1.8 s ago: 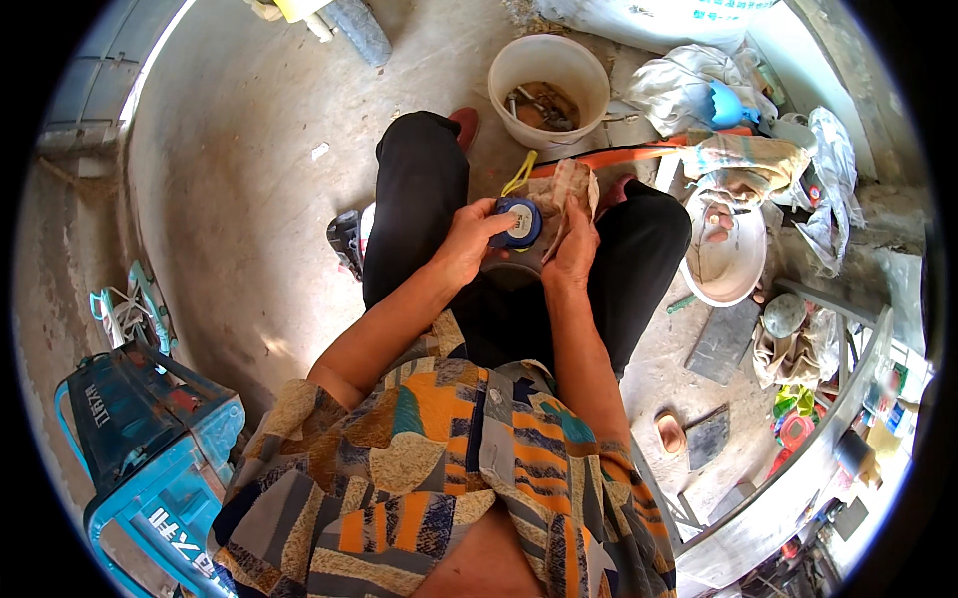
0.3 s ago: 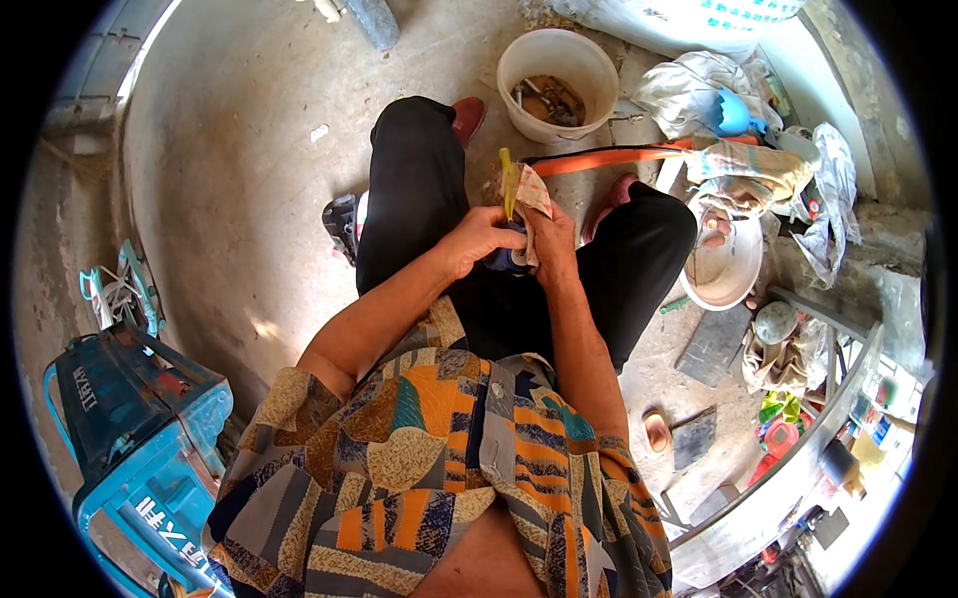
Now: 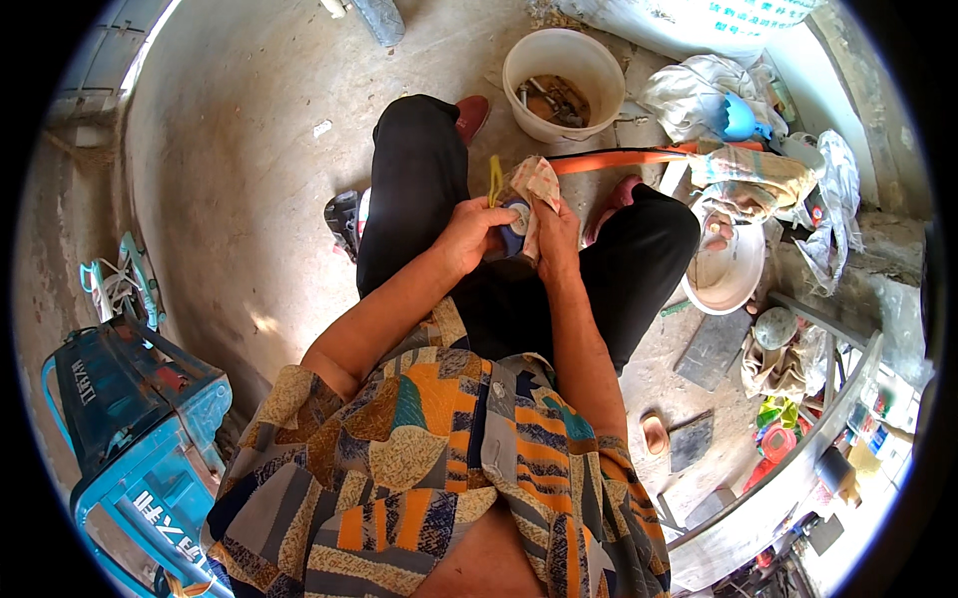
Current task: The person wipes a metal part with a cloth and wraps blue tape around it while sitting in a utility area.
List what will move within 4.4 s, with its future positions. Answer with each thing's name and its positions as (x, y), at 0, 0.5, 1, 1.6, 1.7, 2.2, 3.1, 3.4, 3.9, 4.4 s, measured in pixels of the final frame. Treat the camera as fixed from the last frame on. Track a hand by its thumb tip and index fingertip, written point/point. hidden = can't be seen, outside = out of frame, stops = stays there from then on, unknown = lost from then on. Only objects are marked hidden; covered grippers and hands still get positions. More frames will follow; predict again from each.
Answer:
blue tape measure with yellow strap: (513, 224) (517, 224) (506, 206) (515, 221) (517, 221) (519, 226) (512, 203) (517, 209) (514, 203) (511, 202)

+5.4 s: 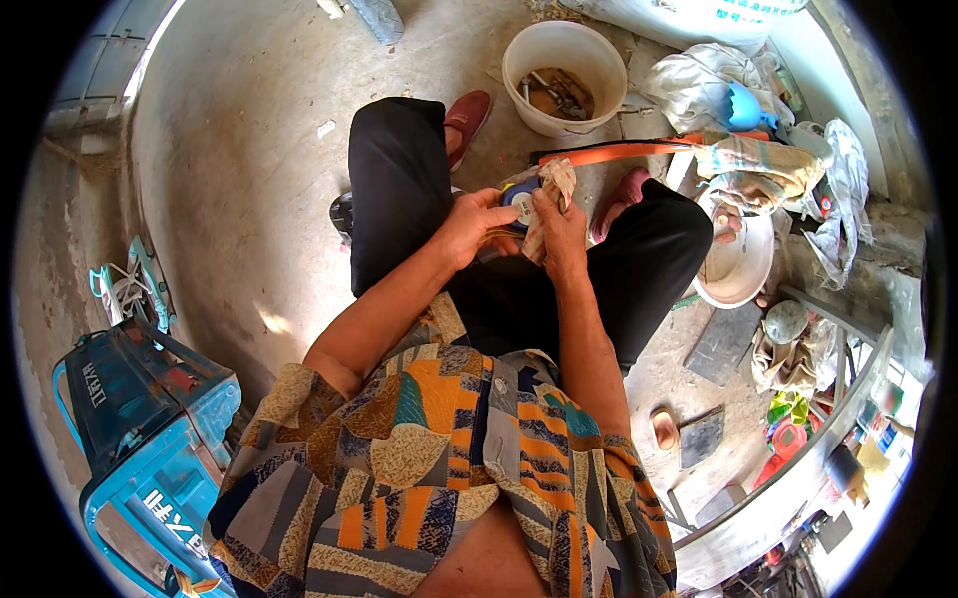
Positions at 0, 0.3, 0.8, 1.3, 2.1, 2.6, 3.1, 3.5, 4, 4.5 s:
left hand: (515, 207)/(518, 208) (516, 212)/(521, 212) (507, 206)/(514, 210) (502, 195)/(508, 198) (505, 200)/(510, 195) (508, 204)/(511, 195) (502, 202)/(504, 182) (503, 206)/(505, 185) (507, 211)/(511, 187) (514, 230)/(524, 200)
right hand: (538, 193)/(533, 192) (545, 186)/(535, 189) (538, 188)/(531, 186) (529, 206)/(531, 192) (525, 217)/(532, 198) (538, 206)/(537, 195) (538, 208)/(535, 201) (552, 200)/(540, 198) (540, 211)/(535, 200) (540, 202)/(536, 197)

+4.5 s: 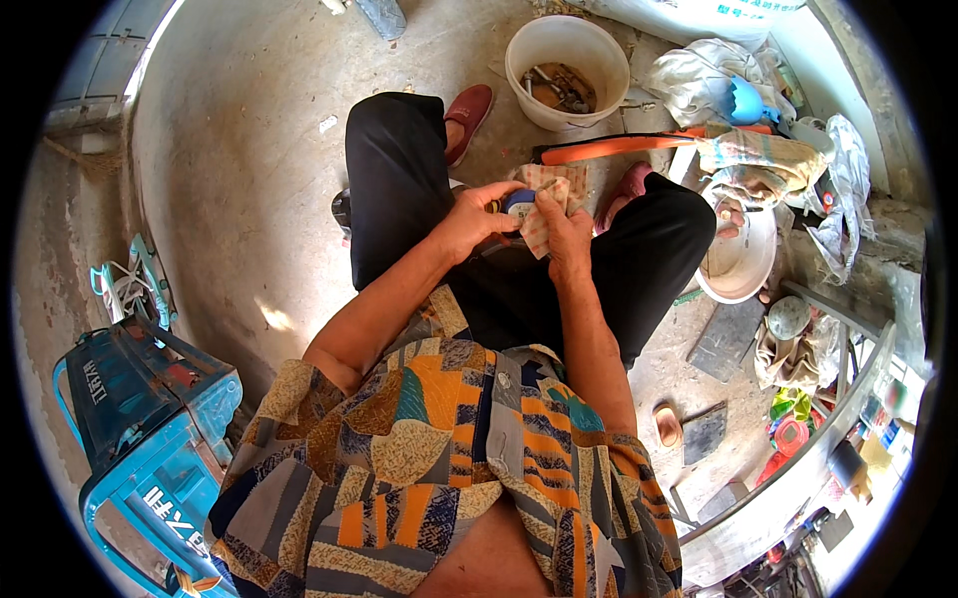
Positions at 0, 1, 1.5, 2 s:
left hand: (518, 221)/(527, 192) (504, 180)/(507, 173) (498, 175)/(492, 163) (496, 177)/(506, 171)
right hand: (544, 193)/(540, 189) (528, 204)/(531, 189) (535, 197)/(531, 192) (533, 198)/(533, 191)

